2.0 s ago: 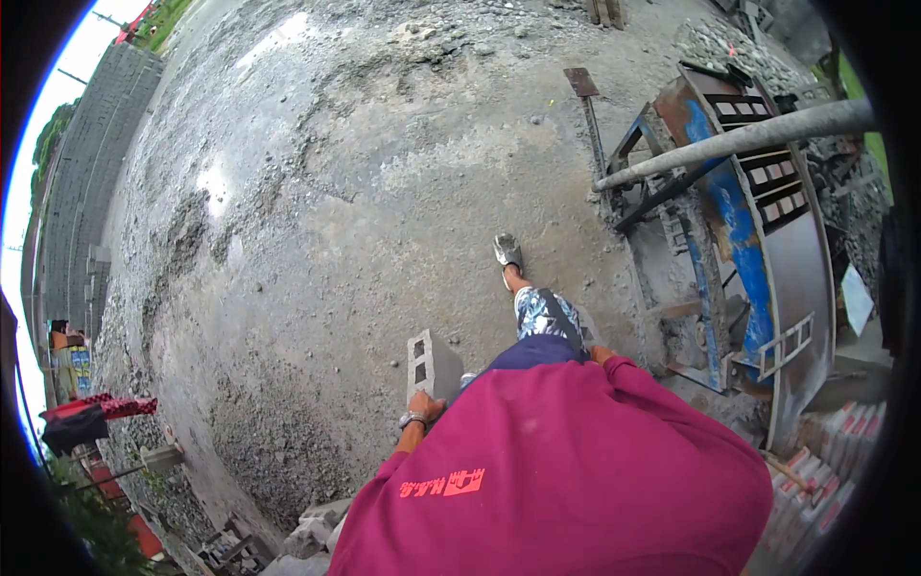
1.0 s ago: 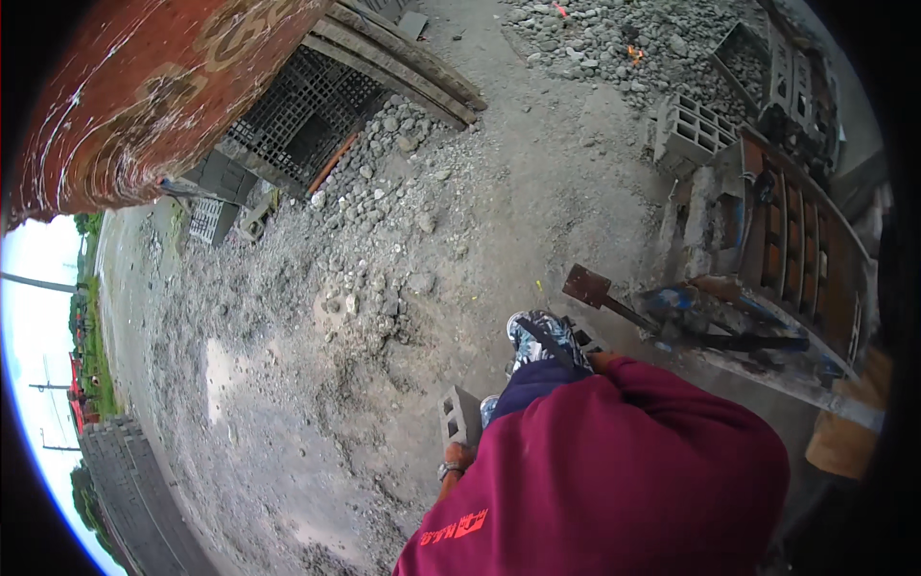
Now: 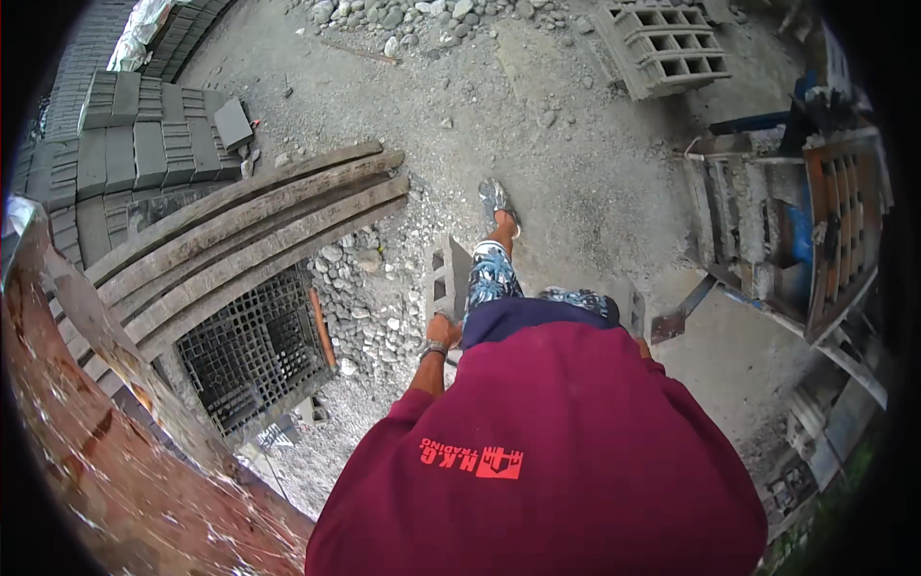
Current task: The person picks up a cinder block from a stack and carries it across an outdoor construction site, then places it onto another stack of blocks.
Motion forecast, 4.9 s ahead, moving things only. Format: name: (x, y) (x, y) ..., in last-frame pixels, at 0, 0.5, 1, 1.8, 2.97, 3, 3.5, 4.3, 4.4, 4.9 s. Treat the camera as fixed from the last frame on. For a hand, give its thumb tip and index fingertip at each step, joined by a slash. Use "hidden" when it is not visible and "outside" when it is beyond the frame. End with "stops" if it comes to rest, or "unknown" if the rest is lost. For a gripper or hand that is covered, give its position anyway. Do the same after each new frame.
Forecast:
gray hollow cinder block: (448, 279) (370, 145) (301, 115) (221, 64) (173, 72) (171, 75) (156, 114) (127, 173) (125, 180) (119, 204)
gray hollow cinder block: (635, 310) (563, 145) (433, 12) outside hidden hidden (155, 78) (131, 135) (129, 141) (118, 165)
left hand: (461, 321)/(442, 321) (375, 179)/(362, 181) (315, 123)/(311, 135) (228, 55)/(228, 66) (176, 57)/(179, 63) (174, 60)/(177, 66) (157, 104)/(160, 104) (126, 162)/(129, 166) (123, 169)/(127, 174) (117, 199)/(119, 199)
right hand: (620, 343)/(626, 335) (559, 191)/(572, 191) (433, 25)/(445, 22) outside (188, 19)/(191, 18) (186, 22)/(189, 21) (155, 70)/(157, 70) (129, 131)/(131, 128) (126, 137)/(129, 134) (115, 163)/(117, 159)

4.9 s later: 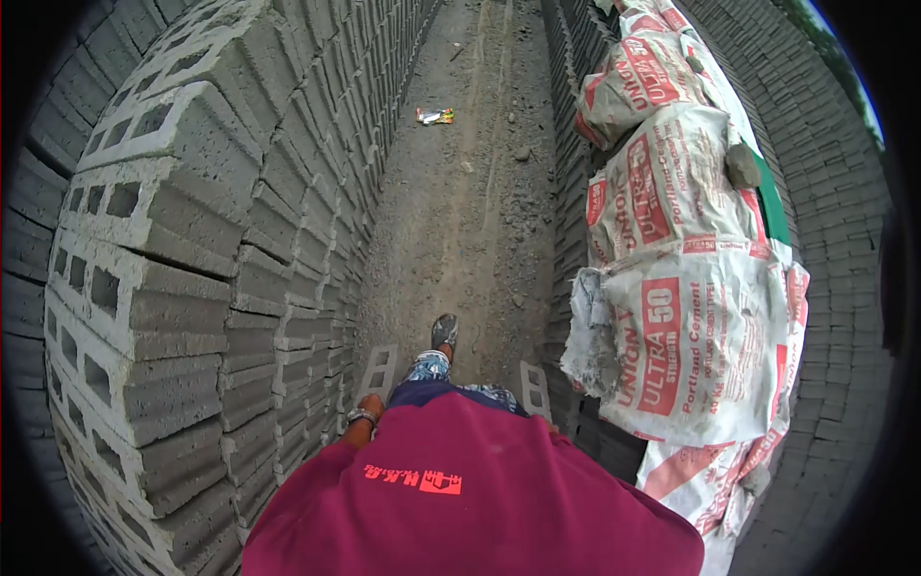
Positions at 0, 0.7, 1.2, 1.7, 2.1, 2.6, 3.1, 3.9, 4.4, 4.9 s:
gray hollow cinder block: (378, 377) (390, 227) (408, 188) (411, 162) (428, 152) (468, 87) (474, 57) outside outside (286, 4)
gray hollow cinder block: (535, 395) (540, 235) (533, 138) outside outside outside stops
left hand: (381, 403)/(378, 401) (402, 240)/(391, 242) (429, 188)/(420, 193) (439, 158)/(429, 166) (460, 142)/(444, 155) (483, 69)/(472, 80) (506, 17)/(488, 24) outside outside outside
right hand: (527, 425)/(534, 424) (529, 275)/(537, 280) (533, 120)/(541, 121) outside outside (465, 56)/(474, 71) (450, 32)/(446, 45) outside outside outside

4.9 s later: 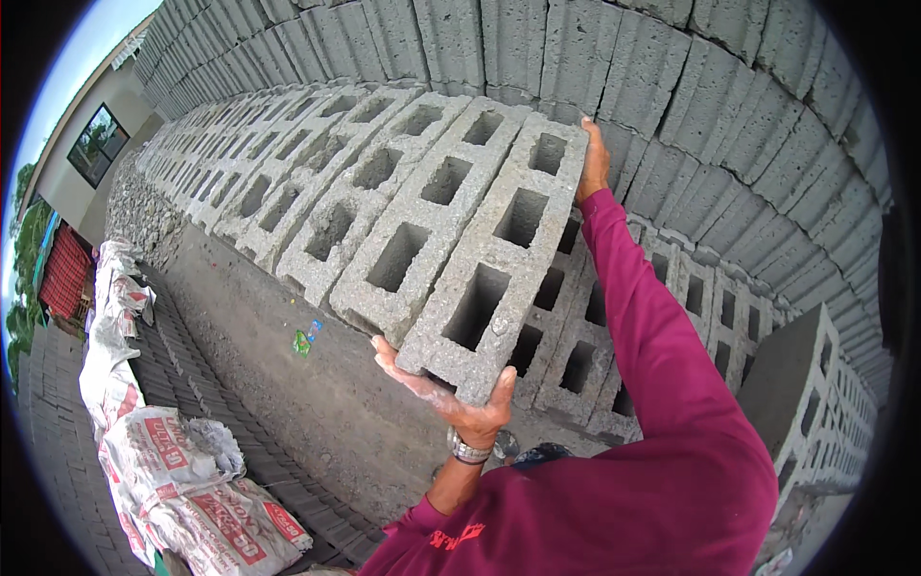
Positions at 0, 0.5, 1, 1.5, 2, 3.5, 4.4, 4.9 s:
gray hollow cinder block: (796, 396) (796, 396) (796, 396) (796, 396) (796, 396) (576, 280) (568, 289) (563, 260)
left hand: (510, 372)/(379, 364) (514, 369)/(386, 361) (516, 356)/(386, 354) (419, 449)/(381, 420) (606, 533)/(612, 496) (515, 436)/(430, 395) (594, 419)/(465, 399) (598, 394)/(481, 384)
right hand: (585, 118)/(569, 127) (519, 199)/(546, 169) (521, 159)/(550, 167) (721, 439)/(682, 386) unknown

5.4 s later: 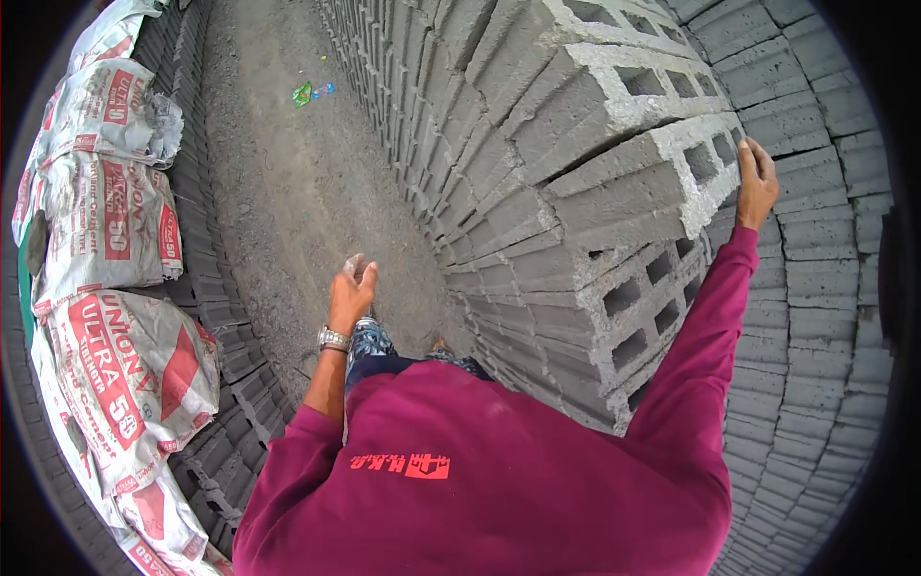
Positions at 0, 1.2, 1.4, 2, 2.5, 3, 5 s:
left hand: (373, 266)/(361, 255) (206, 172)/(206, 182) (204, 132)/(205, 141) outside outside outside outside
right hand: (753, 148)/(752, 142) (251, 13)/(256, 17) (288, 31)/(294, 32) (296, 5)/(298, 9) outside outside outside

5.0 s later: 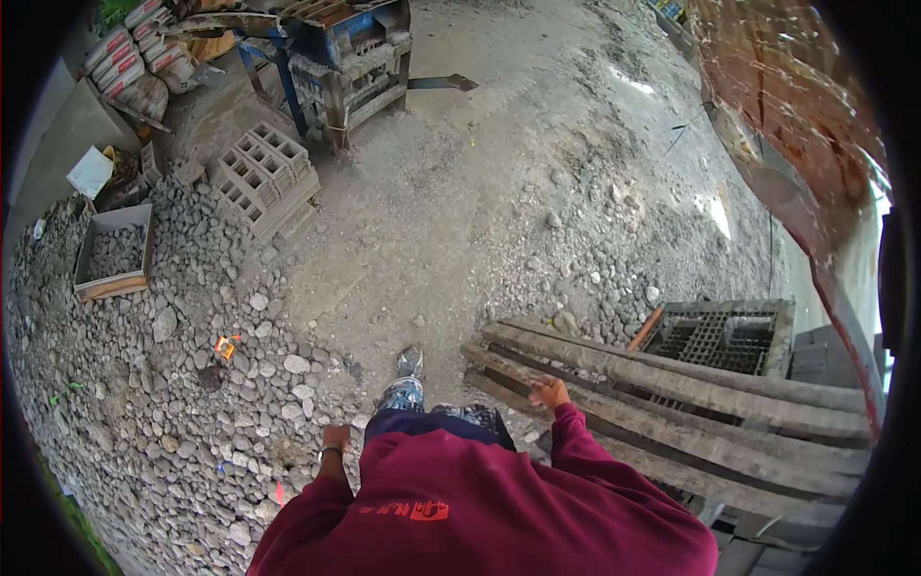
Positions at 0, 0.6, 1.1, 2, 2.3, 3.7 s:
left hand: (349, 429)/(348, 433) (428, 182)/(425, 191) (458, 142)/(456, 150) (434, 27)/(435, 31) (420, 27)/(423, 30) outside
right hand: (535, 384)/(534, 382) (577, 266)/(575, 273) (573, 99)/(573, 105) (513, 35)/(516, 38) outside outside

